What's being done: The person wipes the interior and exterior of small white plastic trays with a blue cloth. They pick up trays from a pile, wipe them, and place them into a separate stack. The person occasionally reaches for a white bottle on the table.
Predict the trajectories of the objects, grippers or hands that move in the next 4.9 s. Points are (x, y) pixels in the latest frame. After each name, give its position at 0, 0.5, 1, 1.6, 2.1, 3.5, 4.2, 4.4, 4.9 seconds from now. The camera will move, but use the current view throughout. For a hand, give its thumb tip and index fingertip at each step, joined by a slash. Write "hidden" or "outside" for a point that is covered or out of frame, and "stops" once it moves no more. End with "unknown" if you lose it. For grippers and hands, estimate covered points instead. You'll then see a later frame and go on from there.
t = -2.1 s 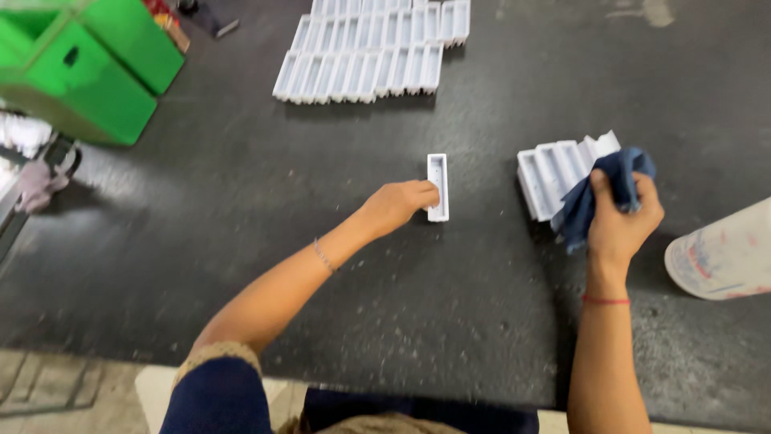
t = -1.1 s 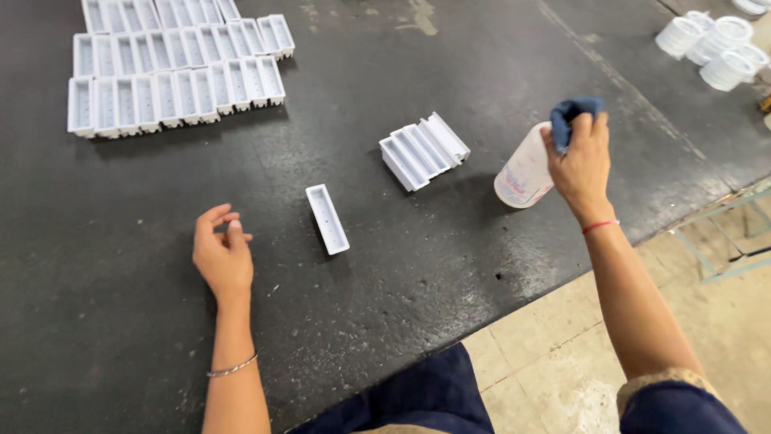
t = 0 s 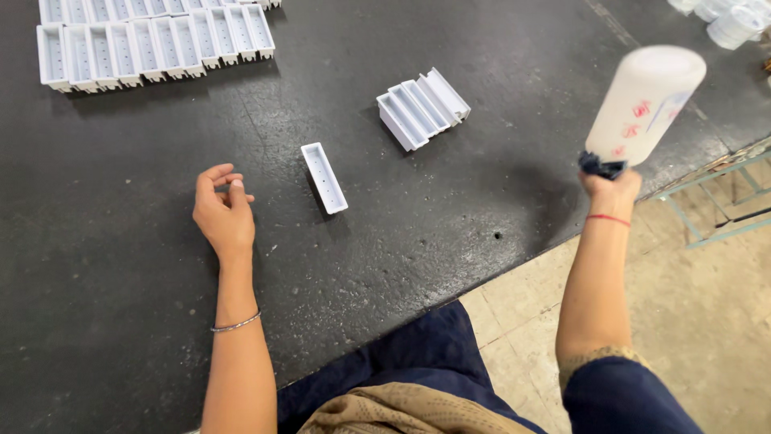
blue cloth: (600, 165) (591, 74) (467, 109) (325, 148) (344, 215) (411, 216) (407, 180) (384, 168) (366, 173)
white plastic bottle: (642, 106) (530, 127) (514, 136) stops
small white plastic tray: (324, 177) (324, 177) (325, 176) (321, 197) (322, 196) (329, 208) (333, 196) (334, 195) (339, 195)
left hand: (235, 181)/(228, 166) (255, 180)/(248, 167) (327, 180)/(307, 158) (319, 187)/(310, 167) (316, 188)/(311, 165) (313, 198)/(317, 190) (333, 198)/(324, 184) (347, 204)/(335, 181) (342, 201)/(336, 183)
right hand: (632, 139)/(623, 112) (597, 84)/(597, 73) (534, 110)/(541, 97) (330, 163)/(325, 148) (363, 228)/(344, 217) (407, 223)/(409, 214) (401, 187)/(403, 175) (377, 180)/(380, 164) (372, 184)/(364, 175)

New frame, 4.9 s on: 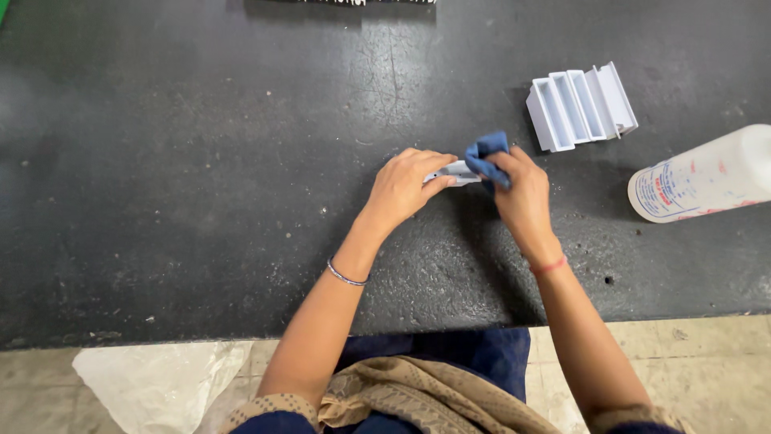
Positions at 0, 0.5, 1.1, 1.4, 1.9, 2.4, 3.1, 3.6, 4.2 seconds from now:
blue cloth: (487, 159) (484, 157) (533, 191) (492, 155) (458, 226) (458, 209) (464, 237) (582, 167) (584, 108)
small white plastic tray: (452, 174) (452, 173) (444, 188) (443, 188) (448, 187) (447, 187) (446, 189) (438, 186) (438, 186)
left hand: (453, 180)/(453, 159) (452, 179)/(449, 158) (438, 162)/(433, 148) (444, 170)/(444, 152) (446, 172)/(444, 142) (446, 171)/(444, 138) (444, 178)/(439, 142) (376, 135)/(382, 141) (382, 182)/(383, 175)
right hand: (488, 173)/(484, 160) (490, 169)/(481, 157) (523, 195)/(534, 184) (487, 168)/(485, 147) (472, 245)/(451, 221) (471, 231)/(454, 210) (470, 255)/(461, 233) (572, 165)/(583, 155) (580, 100)/(587, 95)

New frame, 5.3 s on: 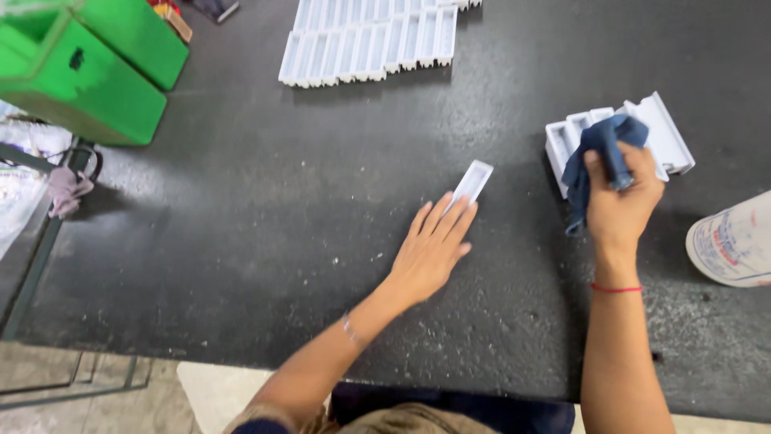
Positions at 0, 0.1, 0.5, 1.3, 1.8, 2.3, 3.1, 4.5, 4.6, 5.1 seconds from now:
blue cloth: (600, 154) (597, 154) (608, 153) (669, 149) (659, 142) (570, 156) (462, 196) (506, 326) (522, 311) (543, 242)
small white plastic tray: (466, 192) (480, 144) (473, 26) (464, 37) (464, 37) (464, 37) (464, 37) hidden hidden hidden
small white plastic tray: (558, 154) (558, 154) (558, 154) (567, 163) (470, 223) (421, 252) (361, 239) stops
small white plastic tray: (578, 128) (578, 128) (578, 128) (592, 151) (495, 211) (450, 239) (458, 238) (457, 236) (464, 227) (469, 244)
left hand: (465, 246)/(470, 206) (482, 197)/(487, 155) (506, 55)/(489, 8) (576, 173)/(587, 173) (480, 231)/(485, 233) (416, 248)/(397, 222) (446, 241)/(440, 214) (467, 248)/(429, 209) (470, 255)/(447, 212) (484, 258)/(468, 227)
right hand: (589, 156)/(601, 150) (584, 155)/(597, 149) (593, 156)/(609, 143) (658, 146)/(678, 139) (646, 145)/(662, 136) (561, 160)/(571, 154) (467, 211)/(458, 195) (507, 341)/(497, 328) (517, 326)/(519, 314) (532, 244)/(543, 230)

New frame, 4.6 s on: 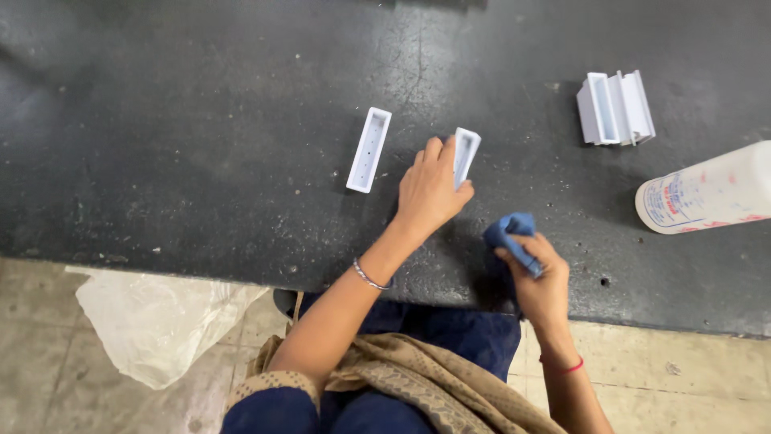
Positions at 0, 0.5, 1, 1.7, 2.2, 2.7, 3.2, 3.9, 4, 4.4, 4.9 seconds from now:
blue cloth: (508, 240) (538, 180) (507, 160) (508, 156) (508, 158) (552, 232) (526, 202) (486, 160) (477, 131) (492, 206) (480, 134)
small white plastic tray: (461, 160) (465, 176) stops
left hand: (467, 186)/(453, 141) (483, 189)/(473, 157) (483, 188)/(474, 162) (484, 188)/(477, 162) (482, 189)/(475, 162) (472, 198)/(492, 183) (455, 144)/(452, 134) (458, 142)/(459, 137) (458, 142)/(457, 136) (458, 143)/(457, 138) (456, 141)/(457, 131)
right hand: (502, 252)/(505, 243) (529, 181)/(539, 169) (495, 170)/(506, 161) (497, 164)/(509, 161) (497, 161)/(508, 161) (540, 229)/(549, 230) (511, 202)/(519, 199) (476, 170)/(487, 165) (470, 144)/(479, 138) (480, 214)/(493, 210) (469, 141)/(481, 138)

